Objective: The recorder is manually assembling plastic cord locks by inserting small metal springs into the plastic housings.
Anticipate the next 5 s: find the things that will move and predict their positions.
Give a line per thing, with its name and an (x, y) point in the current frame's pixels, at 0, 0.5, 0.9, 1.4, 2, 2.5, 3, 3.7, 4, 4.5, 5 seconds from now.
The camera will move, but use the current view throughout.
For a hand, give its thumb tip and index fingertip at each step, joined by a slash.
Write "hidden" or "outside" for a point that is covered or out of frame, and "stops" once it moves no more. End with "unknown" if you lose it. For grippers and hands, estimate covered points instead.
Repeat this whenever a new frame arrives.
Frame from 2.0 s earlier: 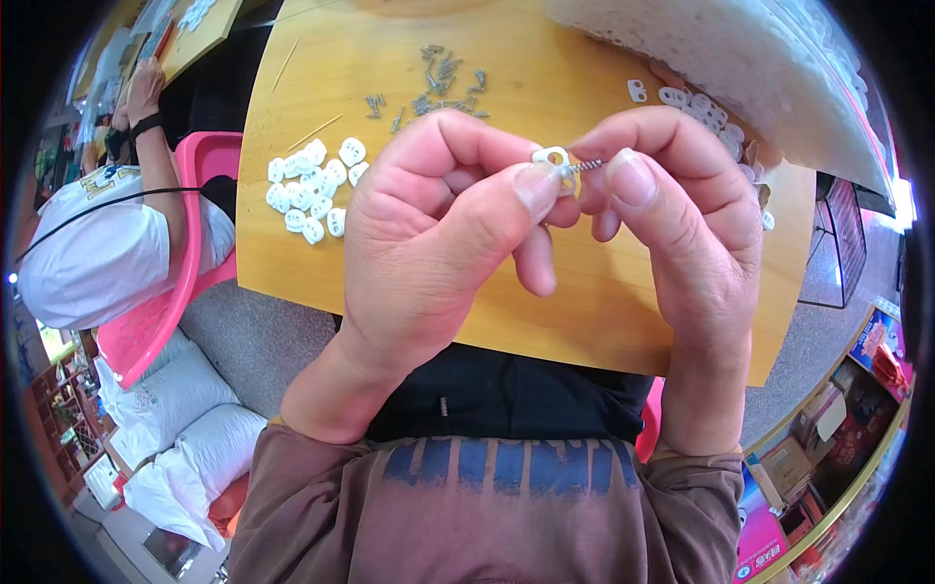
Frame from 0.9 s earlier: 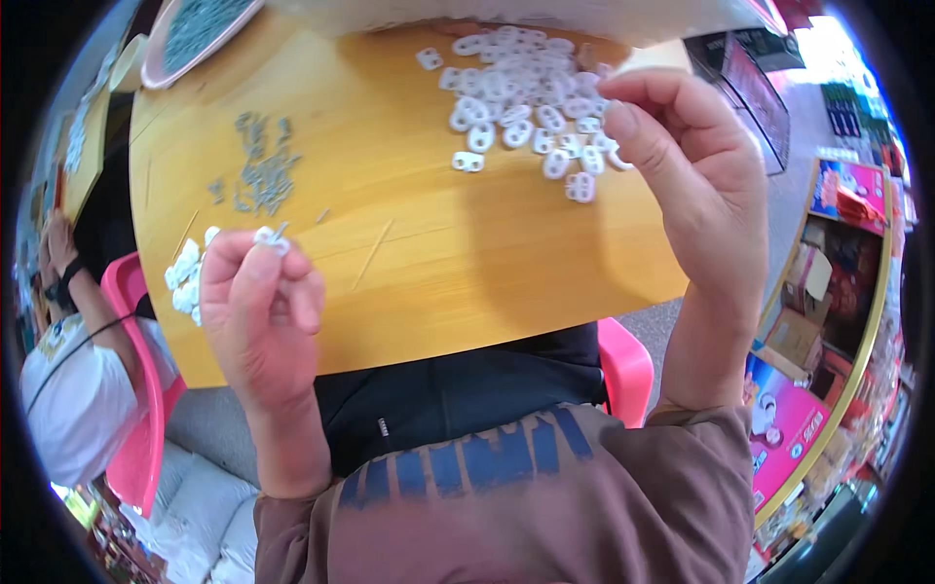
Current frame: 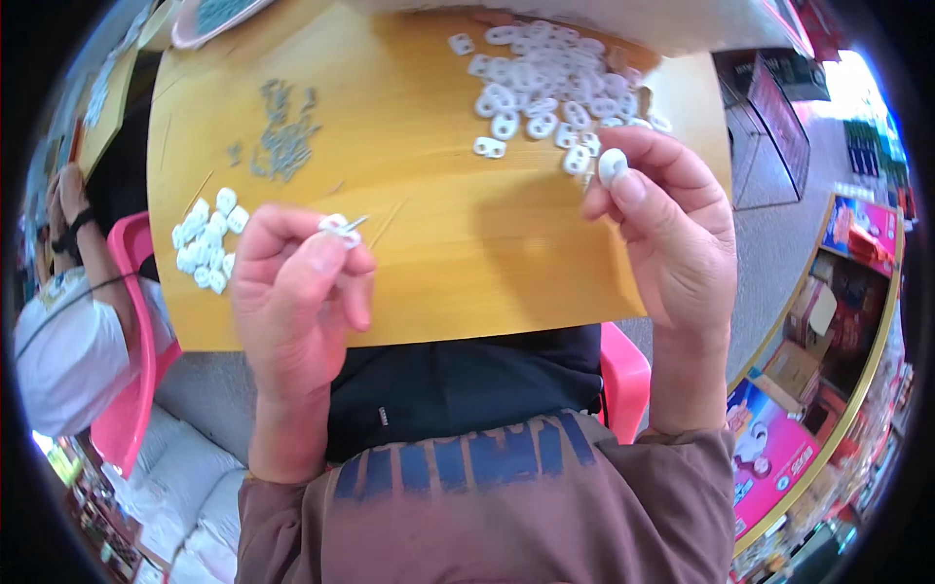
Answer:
white plastic cord lock plunger: (339, 229) (304, 259) (290, 258) (306, 233) (330, 223) (333, 226) (336, 228) (335, 240) (335, 242) (343, 245) (345, 250)
small metal spring: (355, 223) (324, 248) (306, 247) (322, 218) (346, 210) (346, 217) hidden hidden hidden hidden hidden
white oval cord lock housing: (612, 168) (407, 218) (376, 203) (359, 188) (369, 186) (362, 194) (344, 209) (346, 217) (361, 215) (355, 219) (341, 225)
left hand: (321, 240)/(323, 230) (289, 271)/(289, 259) (276, 273)/(277, 254) (293, 248)/(290, 234) (316, 232)/(314, 226) (314, 232)/(316, 228) (322, 239)/(327, 231) (314, 245)/(317, 240) (311, 248)/(322, 244) (327, 261)/(333, 251) (326, 263)/(318, 216)
right hand: (627, 175)/(611, 128) (425, 204)/(391, 170) (384, 199)/(376, 171) (371, 161)/(350, 161) (381, 161)/(358, 161) (369, 184)/(358, 165) (356, 216)/(347, 168) (359, 211)/(346, 177) (375, 204)/(355, 181) (367, 210)/(349, 186) (360, 226)/(346, 185)

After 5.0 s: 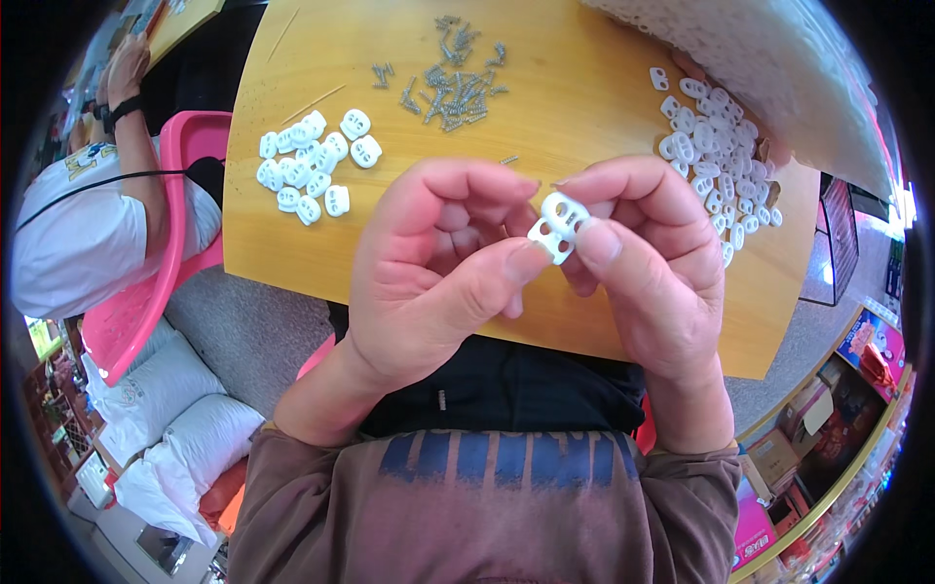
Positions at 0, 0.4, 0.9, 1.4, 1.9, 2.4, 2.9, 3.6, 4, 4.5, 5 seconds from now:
white plastic cord lock plunger: (549, 241) (545, 251) (543, 273) (538, 288) (544, 299) (546, 313) (543, 308) (540, 301) (527, 251) hidden hidden
white oval cord lock housing: (565, 216) (559, 223) (557, 245) (553, 266) (555, 277) (558, 292) (543, 305) (546, 279) (532, 240) (324, 162) (414, 227)
left hand: (523, 247)/(522, 191) (528, 273)/(523, 164) (524, 301)/(534, 207) (523, 307)/(530, 243) (524, 311)/(529, 255) (531, 330)/(530, 272) (533, 330)/(538, 285) (520, 317)/(522, 247) (511, 252)/(524, 215) (309, 168)/(309, 145) (360, 212)/(396, 199)
right hand: (603, 231)/(575, 176) (561, 298)/(561, 190) (557, 310)/(555, 218) (550, 314)/(553, 238) (551, 322)/(550, 250) (548, 352)/(554, 268) (549, 343)/(549, 283) (539, 322)/(552, 246) (536, 278)/(534, 214) (525, 270)/(510, 223) (516, 280)/(499, 247)

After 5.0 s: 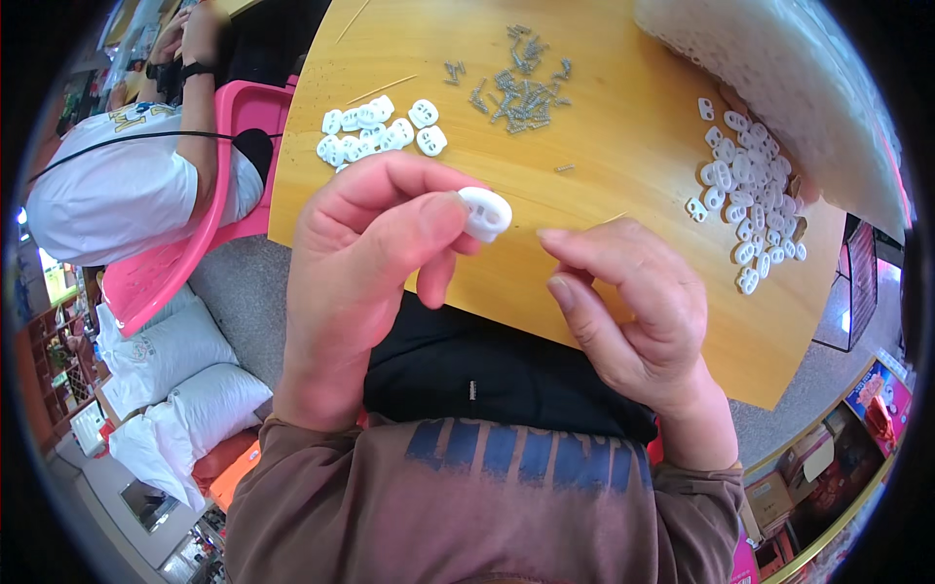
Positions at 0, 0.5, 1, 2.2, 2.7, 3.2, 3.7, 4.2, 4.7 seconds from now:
white oval cord lock housing: (484, 212) (405, 159) (383, 135) hidden hidden hidden hidden hidden hidden
white plastic cord lock plunger: (695, 209) (695, 209) (695, 209) hidden (459, 167) (465, 171) (477, 184) (577, 164) (573, 174)
small metal spring: (564, 168) (564, 168) (564, 168) (564, 168) (564, 168) (566, 166) (569, 165) (609, 173) (595, 185)
left hand: (438, 190)/(468, 185) (386, 164)/(394, 151) (375, 144)/(369, 130) (688, 193)/(685, 173) (454, 168)/(466, 149) (455, 178)/(472, 160) (453, 176)/(485, 155) (551, 164)/(569, 131) (556, 185)/(573, 141)
right hand: (565, 275)/(556, 241) (559, 275)/(550, 252) (542, 301)/(534, 278) (508, 379)/(536, 372) (586, 255)/(589, 237) (602, 194)/(594, 175) (599, 178)/(591, 166) (628, 186)/(639, 166) (623, 184)/(625, 158)

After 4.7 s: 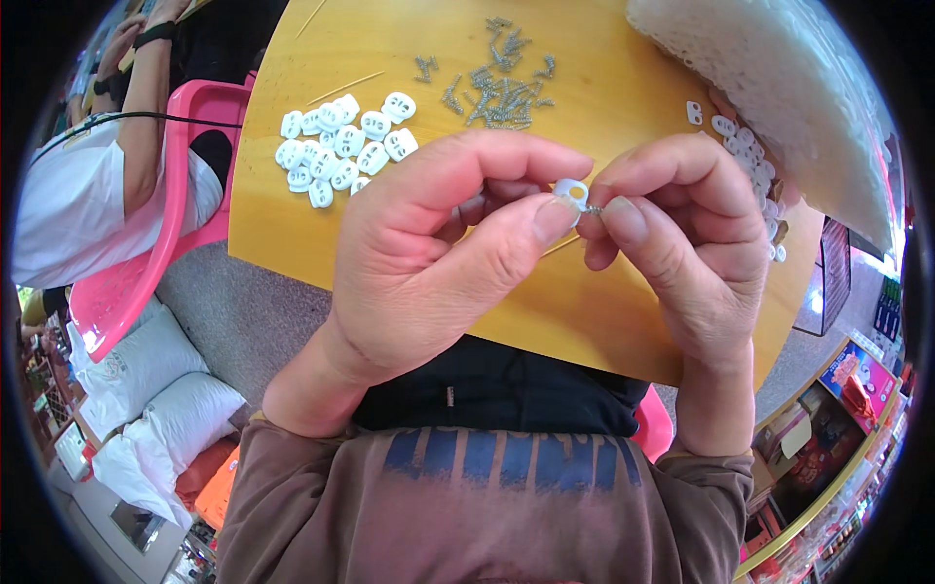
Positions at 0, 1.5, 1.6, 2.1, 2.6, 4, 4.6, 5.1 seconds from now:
white plastic cord lock plunger: (570, 196) (567, 219) (569, 216) (574, 227) (559, 215) (572, 221) (549, 186) (557, 194)
small metal spring: (593, 209) hidden hidden hidden (578, 217) (574, 225) (496, 179) (513, 185)
left hand: (550, 207)/(569, 157) (536, 240)/(550, 193) (538, 243)/(556, 192) (539, 249)/(566, 178) (533, 246)/(550, 171) (540, 249)/(559, 180) (487, 201)/(498, 139) (497, 205)/(507, 145)
right hand: (624, 208)/(626, 179) (595, 227)/(596, 204) (597, 225)/(599, 202) (607, 228)/(609, 203) (621, 227)/(608, 187) (601, 241)/(592, 221) (714, 218)/(713, 196) (733, 193)/(734, 165)

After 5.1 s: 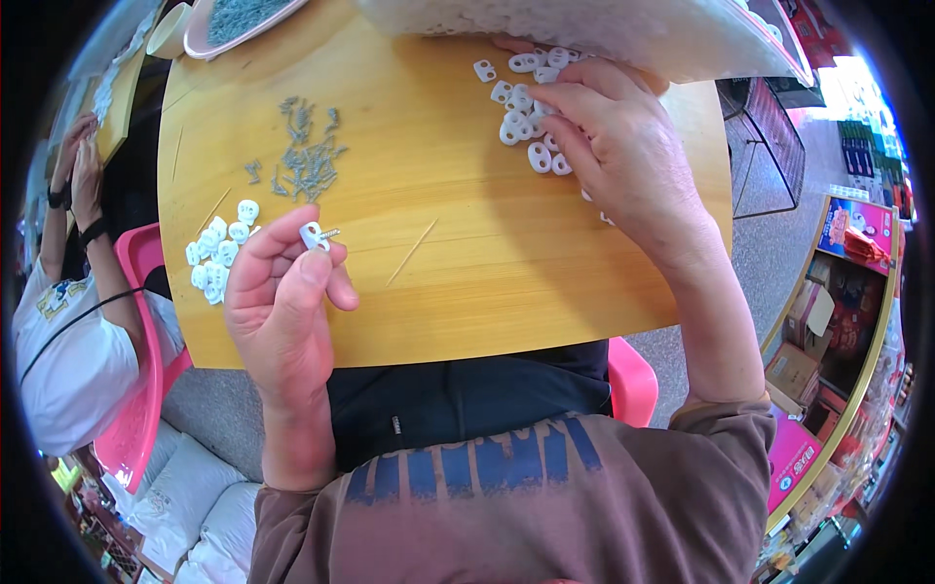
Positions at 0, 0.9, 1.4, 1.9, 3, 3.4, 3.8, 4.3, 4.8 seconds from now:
white plastic cord lock plunger: (314, 238) (323, 244) (328, 244) (333, 243) (334, 284) (320, 291) (339, 286) (354, 296) (356, 299)
small metal spring: (330, 234) (341, 242) (347, 241) (351, 240) (357, 276) (343, 280) (360, 278) (374, 291) (381, 294)
white oval cord lock housing: hidden (512, 156) (522, 154) (557, 96) (399, 231) (403, 248) (376, 262) (380, 290) (414, 284)
left hand: (311, 259)/(306, 209) (319, 265)/(317, 216) (324, 262)/(322, 214) (331, 260)/(326, 214) (329, 316)/(316, 239) (322, 318)/(297, 242) (335, 314)/(327, 240) (353, 320)/(341, 251) (353, 325)/(342, 255)
right hand: (563, 120)/(550, 93) (556, 123)/(493, 112) (551, 141)/(520, 131) (580, 103)/(570, 85) (423, 210)/(399, 209) (422, 240)/(382, 208) (404, 260)/(373, 236) (402, 278)/(373, 269) (434, 308)/(413, 247)

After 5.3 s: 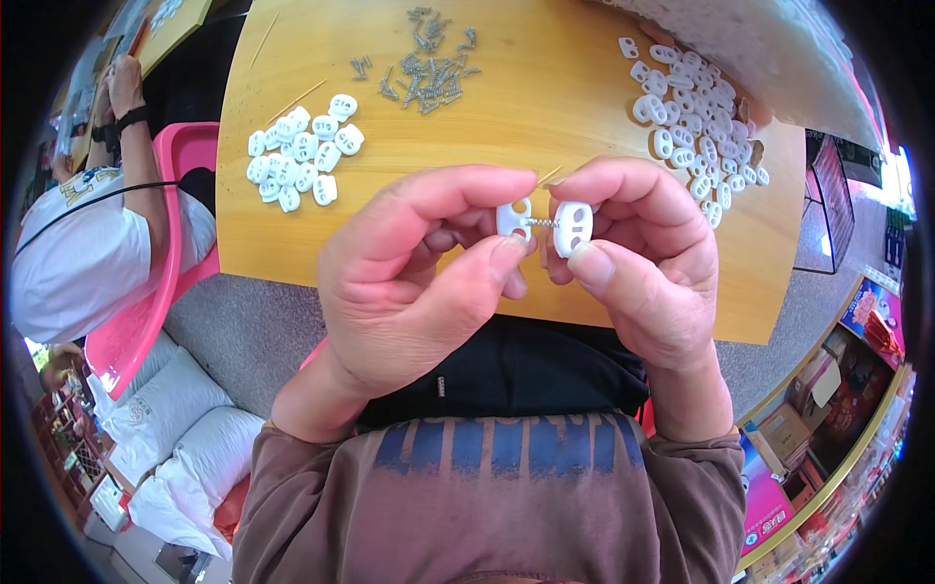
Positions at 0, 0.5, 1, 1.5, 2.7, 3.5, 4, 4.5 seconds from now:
white plastic cord lock plunger: (514, 220) (511, 217) (524, 221) (531, 224) (548, 242) (522, 258) (524, 243) (498, 213)
small metal spring: (542, 223) (536, 220) (562, 217) (561, 215) (566, 217) (531, 233) (533, 217) (501, 188)
white oval cord lock housing: (573, 228) (567, 219) (562, 216) (559, 214) (565, 219) (530, 234) (531, 219) (501, 190)
left hand: (506, 255)/(516, 178) (508, 249)/(515, 181) (511, 247)/(523, 179) (522, 247)/(535, 180) (540, 264)/(538, 194) (519, 284)/(502, 205) (526, 278)/(511, 198) (490, 244)/(480, 170)
right hand: (594, 255)/(570, 179) (590, 246)/(561, 169) (570, 245)/(556, 173) (574, 244)/(573, 186) (593, 248)/(574, 192) (550, 272)/(531, 205) (554, 258)/(533, 192) (521, 237)/(509, 167)

